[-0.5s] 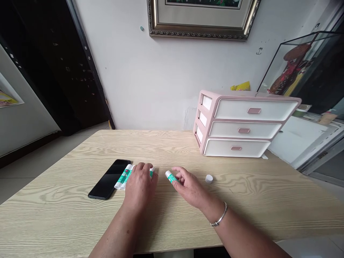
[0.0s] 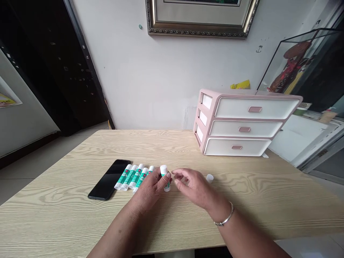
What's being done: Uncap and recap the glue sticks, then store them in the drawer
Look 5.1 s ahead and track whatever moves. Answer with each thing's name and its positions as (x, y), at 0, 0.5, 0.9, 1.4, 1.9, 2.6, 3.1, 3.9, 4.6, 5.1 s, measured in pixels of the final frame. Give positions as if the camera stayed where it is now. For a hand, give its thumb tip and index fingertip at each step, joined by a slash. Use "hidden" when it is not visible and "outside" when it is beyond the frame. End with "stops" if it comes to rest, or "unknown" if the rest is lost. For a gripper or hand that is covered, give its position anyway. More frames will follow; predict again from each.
green and white glue stick: (165, 178) (161, 173) (166, 176) (169, 180) (169, 181) (156, 181) (156, 180) (169, 181) (167, 180) (155, 182)
white glue stick cap: (210, 178) (206, 175) (182, 172) (177, 174) (174, 177) (158, 173) (157, 173) (172, 177) (171, 177) (159, 173)
left hand: (171, 172)/(171, 180) (169, 170)/(167, 178) (173, 179)/(170, 183) (176, 184)/(176, 183) (179, 186)/(180, 182) (159, 167)/(156, 190) (157, 170)/(155, 191) (171, 185)/(177, 178) (164, 177)/(167, 177) (136, 166)/(137, 161)
right hand: (180, 179)/(175, 170) (204, 177)/(203, 174) (182, 173)/(178, 165) (179, 176)/(174, 166) (175, 181)/(169, 168) (182, 170)/(178, 166) (183, 168)/(178, 168) (169, 186)/(166, 175) (172, 180)/(168, 174) (169, 187)/(162, 179)

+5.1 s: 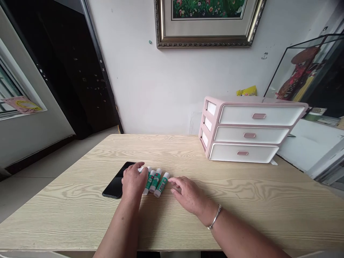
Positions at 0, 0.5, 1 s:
left hand: (145, 168)/(145, 164) (144, 176)/(143, 170) (146, 181)/(144, 177)
right hand: (175, 189)/(168, 181) (181, 180)/(176, 179) (182, 180)/(178, 179)

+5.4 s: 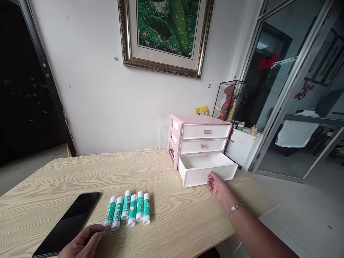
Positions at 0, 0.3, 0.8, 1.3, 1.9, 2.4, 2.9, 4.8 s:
green and white glue stick: (146, 208) (146, 208) (146, 208) (146, 203) (158, 192) (169, 183) (197, 155) (194, 160)
green and white glue stick: (140, 206) (140, 206) (140, 206) (141, 205) (151, 201) (165, 186) (194, 158) (193, 162)
right hand: (209, 171)/(210, 176) (211, 173)/(211, 178) (171, 200)/(173, 201) (139, 206)/(147, 195) (153, 209)/(152, 198) (169, 190)/(165, 176) (199, 164)/(193, 156) (126, 206)/(136, 195)

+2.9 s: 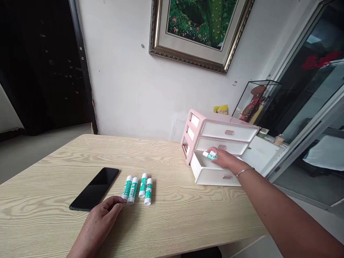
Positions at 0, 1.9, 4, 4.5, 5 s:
green and white glue stick: (148, 192) (148, 192) (206, 161) (208, 164) hidden
green and white glue stick: (143, 186) (143, 185) (206, 166) (206, 166) hidden
right hand: (213, 164)/(208, 154) (141, 186)/(150, 179) (207, 162)/(209, 161) (213, 165)/(209, 159) (197, 162)/(191, 161)

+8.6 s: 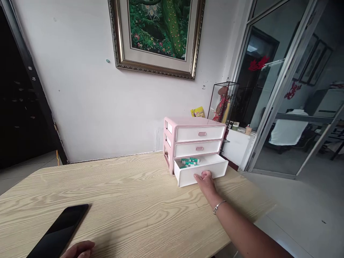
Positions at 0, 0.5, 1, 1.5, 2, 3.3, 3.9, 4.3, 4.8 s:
white drawer with pink handle: (204, 173) (197, 164) stops
right hand: (196, 174)/(202, 173) (189, 166)/(195, 165) (191, 171)/(194, 167) (155, 188)/(153, 173) (155, 173)/(153, 150) (162, 179)/(160, 153) (161, 179)/(158, 154) (159, 181)/(158, 156) (148, 185)/(143, 175)

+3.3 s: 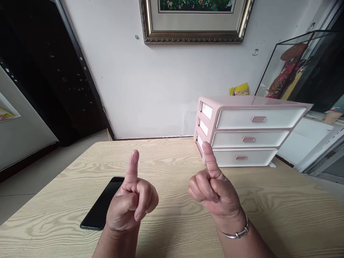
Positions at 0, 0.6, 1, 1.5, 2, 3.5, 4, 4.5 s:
white drawer with pink handle: (241, 158) (241, 158) (241, 158) (241, 158) (241, 158) (261, 184) (267, 187) (267, 187)
left hand: (146, 198)/(136, 152) (145, 200)/(138, 153) (146, 197)/(141, 153) (159, 181)/(164, 172) (163, 188)/(166, 191) stops
right hand: (205, 181)/(200, 144) (203, 179)/(197, 144) (200, 181)/(198, 147) (181, 175)/(174, 163) (221, 162)/(220, 163) (255, 179)/(257, 182) (275, 172)/(277, 171) (227, 165)/(226, 155)

